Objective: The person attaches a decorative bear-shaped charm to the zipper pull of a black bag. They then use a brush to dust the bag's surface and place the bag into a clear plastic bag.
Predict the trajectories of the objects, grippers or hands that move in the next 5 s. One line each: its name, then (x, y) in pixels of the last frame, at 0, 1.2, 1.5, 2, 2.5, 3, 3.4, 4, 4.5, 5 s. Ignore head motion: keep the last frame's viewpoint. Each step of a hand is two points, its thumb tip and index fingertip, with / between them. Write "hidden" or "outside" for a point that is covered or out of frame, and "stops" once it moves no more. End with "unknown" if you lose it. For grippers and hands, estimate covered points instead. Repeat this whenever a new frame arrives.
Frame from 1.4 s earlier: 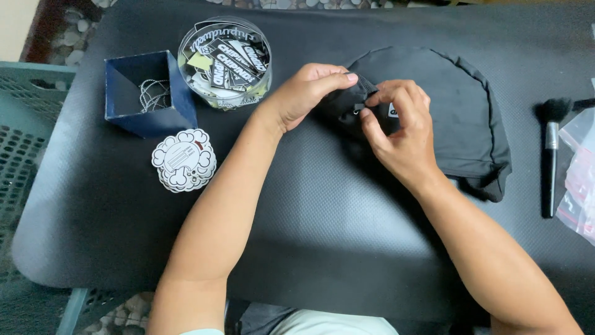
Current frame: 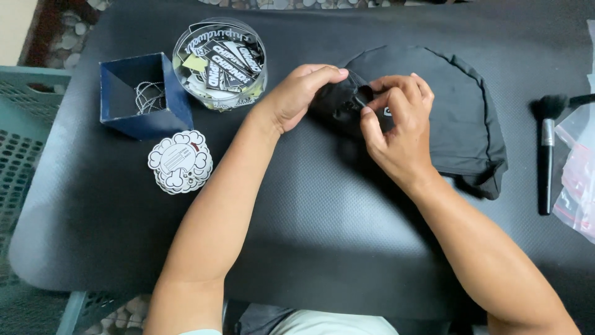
black zippered bag: (431, 119) (428, 120) (425, 120) (424, 120) (422, 119) (419, 120) (405, 120) stops
left hand: (347, 73)/(350, 84) (330, 97)/(337, 96) (329, 103)/(333, 103) (324, 115)/(326, 110) (324, 109)/(328, 109) (314, 88)/(315, 92) (326, 130)/(318, 132) (314, 142)/(312, 131) (313, 141)/(313, 132) (333, 141)/(323, 129)
right hand: (370, 109)/(371, 113) (354, 115)/(365, 119) (354, 117)/(364, 121) (352, 116)/(357, 104) (355, 119)/(352, 112) (335, 152)/(340, 134) (323, 166)/(331, 149) (342, 122)/(345, 134) (349, 122)/(339, 122) (347, 125)/(339, 123)

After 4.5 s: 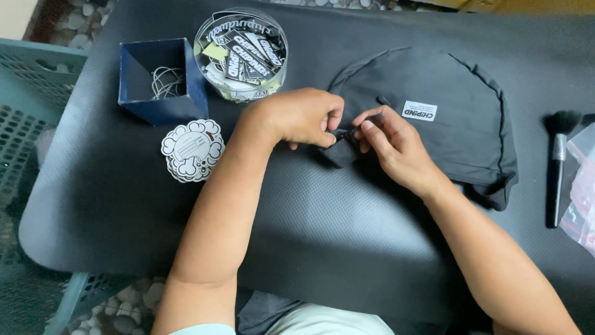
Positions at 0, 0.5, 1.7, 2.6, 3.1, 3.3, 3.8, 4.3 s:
black zippered bag: (424, 125) (425, 124) (412, 122) (389, 100) (350, 147) (354, 149) (401, 113) (389, 117)
silver ball chain: hidden hidden hidden hidden (109, 28) (118, 7) hidden hidden
left hand: (328, 140)/(328, 131) (350, 141)/(339, 129) (354, 139)/(356, 132) (340, 124)/(329, 119) (349, 129)/(337, 123) (352, 130)/(337, 125) (366, 129)/(349, 126) (350, 131)/(338, 125)
right hand: (366, 124)/(356, 123) (364, 127)/(356, 125) (357, 87)/(364, 87) (186, 59)/(194, 77) (123, 23)/(127, 24) (130, 26)/(137, 23) (206, 141)/(201, 149) (188, 181)/(204, 154)

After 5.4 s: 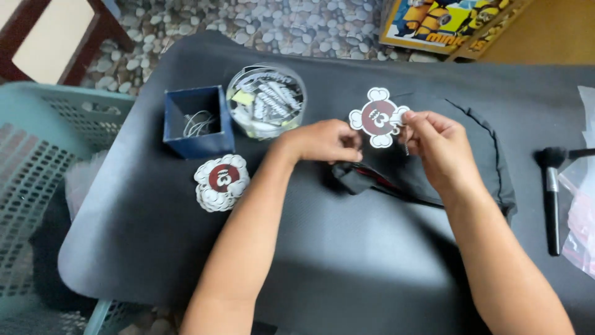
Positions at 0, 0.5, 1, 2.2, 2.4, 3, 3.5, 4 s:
black zippered bag: (428, 156) (461, 147) (456, 144) stops
red and white cartoon charm tag: (379, 117) (380, 101) (378, 95) (374, 94) (372, 94) (374, 97) stops
silver ball chain: (403, 136) (400, 129) (393, 123) (405, 97) (402, 106) (395, 116) (389, 119) (386, 116)
left hand: (363, 160)/(359, 156) (364, 138)/(366, 126) (352, 130)/(365, 119) (364, 109)/(358, 122) (365, 108)/(356, 123) (370, 107)/(362, 121) (374, 110)/(366, 123) (375, 110)/(367, 122)
right hand: (407, 114)/(400, 120) (406, 108)/(399, 114) (401, 104)/(393, 110) (412, 101)/(418, 98) (407, 106)/(412, 107) (401, 115)/(405, 117) (396, 125)/(400, 121) (392, 120)/(394, 117)

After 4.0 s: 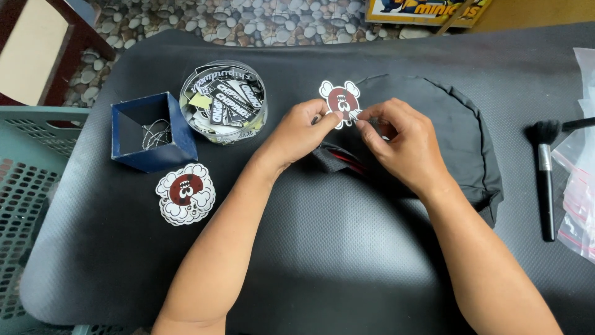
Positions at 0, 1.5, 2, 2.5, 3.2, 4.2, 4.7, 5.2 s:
black zippered bag: (424, 145) (421, 145) (420, 145) (424, 144) (427, 145) (411, 144) stops
red and white cartoon charm tag: (341, 102) (343, 104) (341, 103) (343, 105) (337, 108) (349, 126) stops
silver ball chain: (354, 119) (350, 123) (346, 122) (347, 121) hidden (335, 145) (330, 147) (329, 146)
left hand: (341, 113)/(335, 127) (343, 110)/(338, 128) (342, 107)/(339, 124) (343, 124)/(339, 131) (340, 128)/(338, 137) (322, 150)/(327, 148) (303, 153)/(299, 147) (316, 154)/(305, 152)
right hand: (360, 123)/(362, 120) (352, 127)/(354, 124) (352, 132)/(351, 124) (349, 124)/(349, 118) (358, 125)/(353, 114) (338, 153)/(342, 141) (337, 150)/(341, 143) (335, 149)/(336, 142)

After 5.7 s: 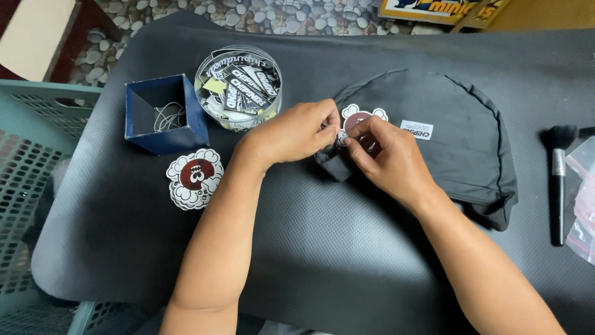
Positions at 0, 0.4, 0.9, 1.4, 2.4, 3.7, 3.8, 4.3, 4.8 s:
right hand: (349, 144)/(353, 138) (355, 146)/(357, 140) (353, 148)/(352, 141) (348, 154)/(351, 147) (344, 151)/(346, 145) (335, 154)/(333, 150) (337, 154)/(335, 151) (331, 150)/(334, 151) (343, 143)/(347, 142)

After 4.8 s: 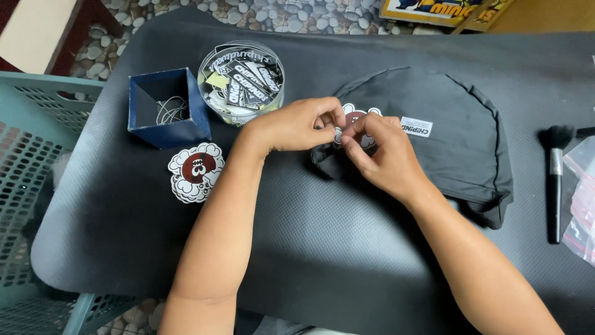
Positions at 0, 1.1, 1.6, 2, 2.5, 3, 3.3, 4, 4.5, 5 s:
red and white cartoon charm tag: (357, 122) (357, 130) (359, 132) (356, 138) (356, 136) (358, 131) stops
silver ball chain: (339, 137) (345, 144) (360, 146) (363, 137) (365, 125) (368, 113) (371, 110) (371, 114) (378, 109) (374, 116)
left hand: (335, 132)/(337, 129) (340, 146)/(336, 146) (352, 141)/(351, 140) (354, 134)/(355, 134) (357, 127)/(359, 124) (365, 119)/(366, 113) (368, 117)/(370, 111) (370, 125)/(373, 118) stops
right hand: (343, 139)/(347, 138) (373, 154)/(382, 149) (369, 161)/(372, 159) (369, 142)/(370, 141) (371, 130)/(372, 122) (377, 122)/(379, 113) (375, 117)/(378, 104) (379, 115)/(377, 108) (386, 105)/(383, 94) (382, 116)/(374, 92)

